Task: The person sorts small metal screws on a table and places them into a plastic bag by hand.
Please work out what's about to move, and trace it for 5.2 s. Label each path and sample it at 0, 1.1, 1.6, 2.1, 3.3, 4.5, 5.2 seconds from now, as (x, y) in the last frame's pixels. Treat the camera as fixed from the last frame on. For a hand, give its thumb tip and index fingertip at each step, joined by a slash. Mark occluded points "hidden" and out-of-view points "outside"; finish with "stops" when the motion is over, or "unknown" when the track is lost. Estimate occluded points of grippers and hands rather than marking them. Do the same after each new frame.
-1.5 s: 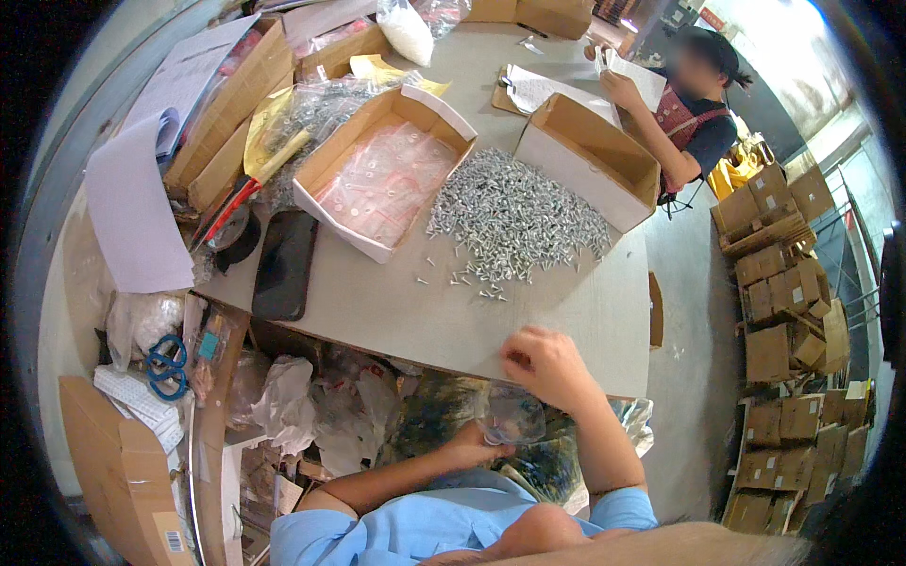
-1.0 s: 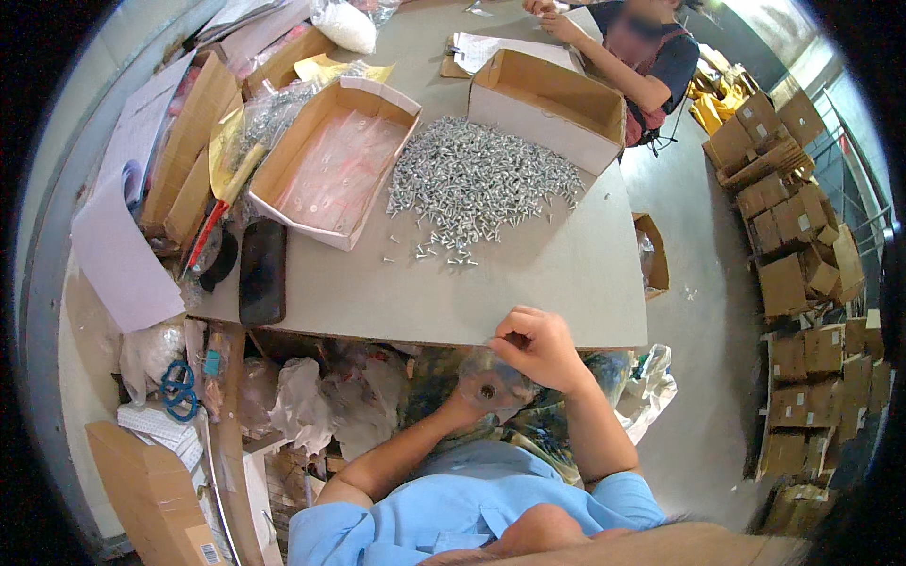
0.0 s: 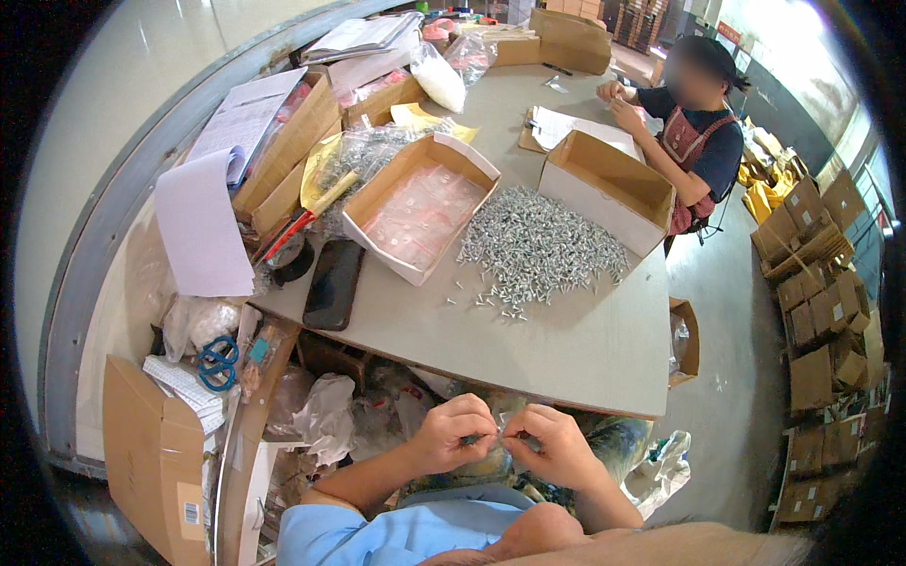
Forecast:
clear plastic funnel: (512, 412) (527, 428) (527, 428) (527, 428) (529, 431) stops
small clear zip bag: hidden (430, 206) (440, 307) (461, 431) (510, 462) stops
small bunch of metal screws: hidden (534, 286) (546, 337) (560, 358) (547, 367) (546, 349) (546, 329)
left hand: (492, 436)/(491, 432) (427, 223)/(429, 220) (440, 299)/(442, 297) (463, 433)/(461, 432) (531, 465)/(529, 444) (534, 461)/(535, 447) (532, 463)/(532, 452)
right hand: (508, 444)/(514, 434) (508, 335)/(523, 284) (549, 375)/(569, 325) (559, 376)/(559, 350) (539, 365)/(545, 356) (543, 368)/(544, 344) (547, 337)/(547, 312)

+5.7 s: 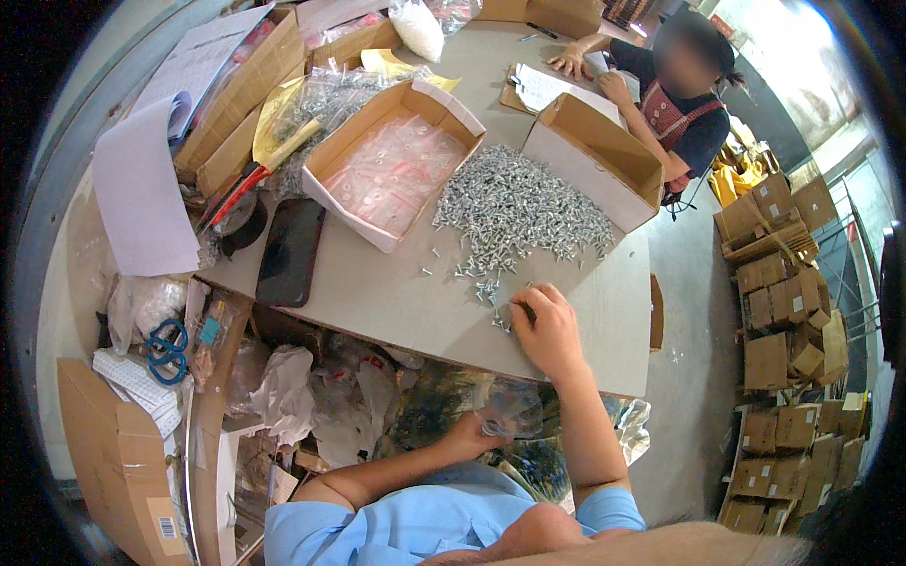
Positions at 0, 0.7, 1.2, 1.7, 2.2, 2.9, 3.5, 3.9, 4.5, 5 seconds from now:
clear plastic funnel: (511, 409) (510, 408) (503, 406) (495, 405) (473, 428) (504, 400) (515, 415) stops
small clear zip bag: (491, 437) (490, 436) (485, 434) (470, 426) (448, 427) (472, 413) hidden hidden hidden hidden
small clear zip bag: hidden hidden hidden hidden hidden hidden (396, 190) (394, 161) (440, 384) (450, 413)
small bunch of metal screws: (525, 310) (523, 323) (525, 376) hidden hidden hidden hidden hidden hidden hidden
small bunch of metal screws: hidden hidden hidden hidden hidden hidden hidden hidden (526, 287) (524, 306)
left hand: (509, 439)/(504, 427) (508, 439)/(504, 425) (508, 438)/(506, 424) (489, 434)/(485, 418) (474, 450)/(475, 411) (460, 390)/(447, 389) (392, 201)/(391, 191) (399, 170)/(402, 162) (437, 372)/(443, 362) (444, 414)/(448, 411)
right hand: (519, 313)/(519, 299) (517, 321)/(514, 308) (519, 376)/(517, 365) (516, 390)/(514, 381) (480, 447)/(480, 435) (505, 418)/(510, 413) (527, 367)/(534, 367) (543, 336)/(545, 315) (500, 352)/(518, 297) (508, 360)/(525, 310)

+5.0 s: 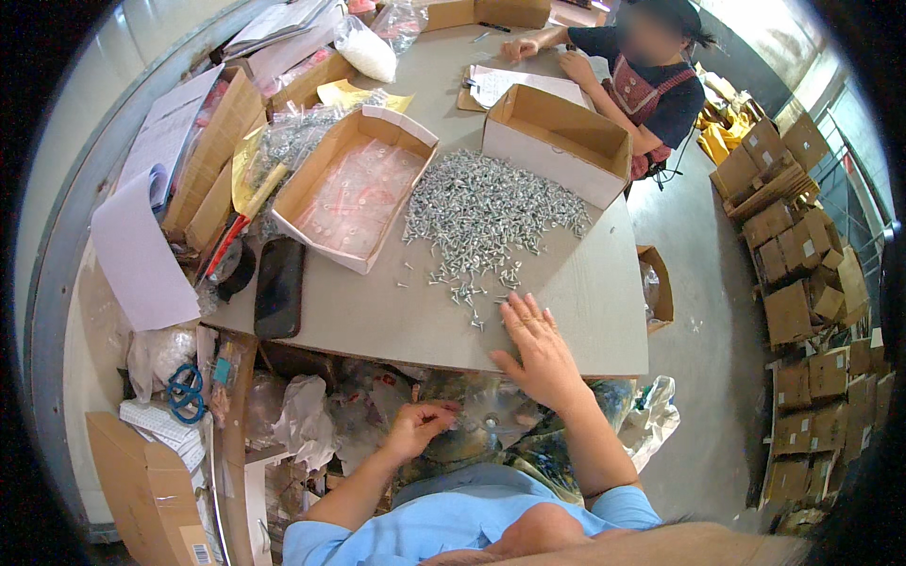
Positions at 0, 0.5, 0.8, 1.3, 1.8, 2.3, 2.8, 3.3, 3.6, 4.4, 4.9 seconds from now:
small clear zip bag: (456, 417) (487, 437) (490, 436) (494, 437) (495, 435) (494, 435) (498, 434) (502, 435) stops
small bunch of metal screws: (507, 303) (506, 333) (509, 330) (513, 328) (517, 329) (518, 368) (502, 374) (494, 332) (494, 323) (494, 300) (485, 299)
left hand: (450, 419)/(455, 416) (500, 445)/(501, 424) (515, 445)/(515, 423) (516, 451)/(513, 432) (519, 448)/(516, 423) (518, 440)/(518, 422) (520, 440)/(523, 422) stops
right hand: (500, 358)/(508, 306) (526, 358)/(524, 316) (515, 346)/(508, 312) (522, 338)/(508, 315) (512, 330)/(511, 316) (507, 369)/(505, 354) (501, 372)/(495, 352) (482, 334)/(492, 324) (490, 340)/(492, 326) (486, 300)/(489, 295) (480, 311)/(476, 295)

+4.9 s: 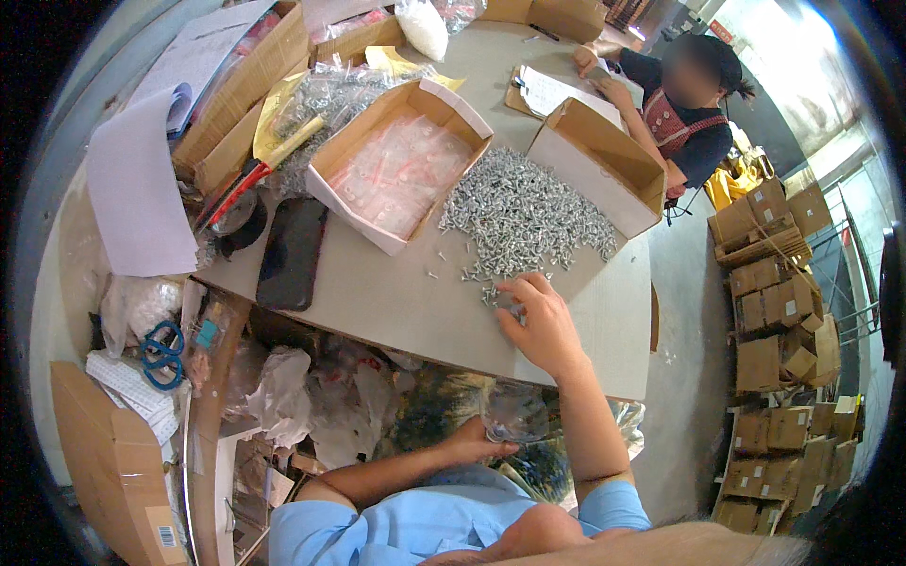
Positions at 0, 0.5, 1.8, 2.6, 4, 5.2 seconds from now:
clear plastic funnel: (518, 413) (519, 413) (490, 412) (508, 412) (518, 415) (518, 415)
small clear zip bag: (498, 439) (498, 438) (461, 425) (489, 424) hidden hidden
small clear zip bag: hidden hidden hidden hidden (391, 170) (440, 413)
small bunch of metal screws: hidden hidden hidden hidden (538, 264) (534, 343)
left hand: (517, 451)/(516, 429) (515, 448)/(513, 436) (478, 441)/(475, 424) (488, 420)/(484, 414) (380, 171)/(375, 167) (446, 410)/(448, 406)
right hand: (505, 315)/(503, 298) (510, 317)/(509, 308) (508, 405)/(508, 397) (498, 428)/(505, 419) (529, 298)/(535, 253) (535, 361)/(543, 328)

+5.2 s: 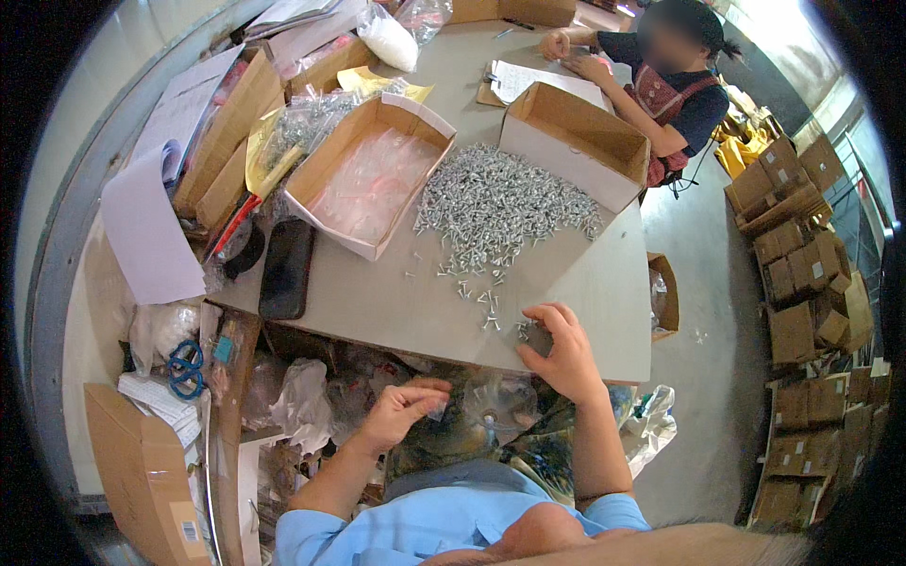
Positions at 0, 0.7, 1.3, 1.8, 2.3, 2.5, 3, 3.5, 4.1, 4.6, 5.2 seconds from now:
clear plastic funnel: (503, 405) (503, 399) (504, 399) (510, 402) (513, 402) (513, 403) (516, 404) (516, 402) (500, 403) (484, 410) (499, 399)
small clear zip bag: (436, 406) (485, 426) (489, 427) (495, 431) (498, 430) (498, 432) (502, 432) (501, 429) (484, 424) (445, 422) (480, 412)
small bunch of metal screws: (522, 330) (530, 340) (503, 299) (520, 343) (503, 333) (504, 358) (493, 326) (508, 279) (529, 367) hidden hidden
left hand: (441, 402)/(444, 399) (500, 437)/(498, 419) (513, 435)/(511, 414) (515, 434)/(512, 421) (517, 433)/(516, 424) (517, 433)/(516, 423) (518, 437)/(517, 423) (516, 436)/(514, 424) (513, 421)/(508, 412) (460, 450)/(462, 423) (474, 409)/(471, 402)
right hand: (525, 349)/(530, 314) (523, 341)/(528, 329) (504, 308)/(509, 293) (502, 352)/(508, 334) (491, 337)/(498, 328) (492, 353)/(497, 344) (487, 329)/(495, 319) (502, 279)/(506, 268) (516, 372)/(518, 366) (481, 433)/(473, 423) (487, 418)/(496, 407)

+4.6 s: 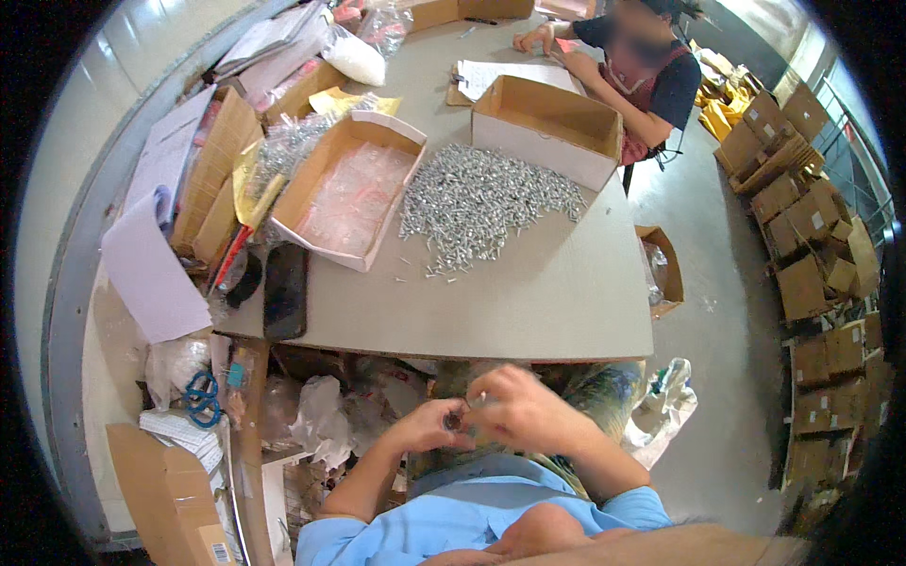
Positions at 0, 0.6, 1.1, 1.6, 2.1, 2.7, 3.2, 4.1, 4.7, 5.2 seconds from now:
clear plastic funnel: (484, 403) (495, 390) (500, 396) (500, 396) (500, 396) (500, 396) (500, 396) (510, 391) (512, 393) (519, 394)
small clear zip bag: (454, 422) (480, 406) (392, 314) hidden hidden hidden hidden hidden hidden hidden
small clear zip bag: hidden hidden hidden (370, 168) (353, 195) (420, 364) (436, 420) (502, 420) (507, 421) (510, 420)
small bunch of metal screws: hidden hidden hidden (505, 209) (511, 288) (512, 319) (519, 325) (525, 350) (519, 366) (526, 323)
left hand: (472, 447)/(472, 420) (474, 403)/(470, 398) (378, 288)/(374, 289) (372, 179)/(362, 165) (362, 196)/(356, 187) (419, 356)/(413, 352) (443, 398)/(437, 400) (522, 430)/(523, 405) (528, 427)/(525, 411) (529, 427)/(526, 412)
right hand: (486, 427)/(476, 418) (488, 411)/(494, 399) (515, 364)/(518, 356) (471, 252)/(494, 203) (500, 343)/(511, 285) (510, 346)/(517, 287) (520, 341)/(522, 315) (516, 351)/(514, 334) (515, 364)/(511, 350) (516, 325)/(517, 316)

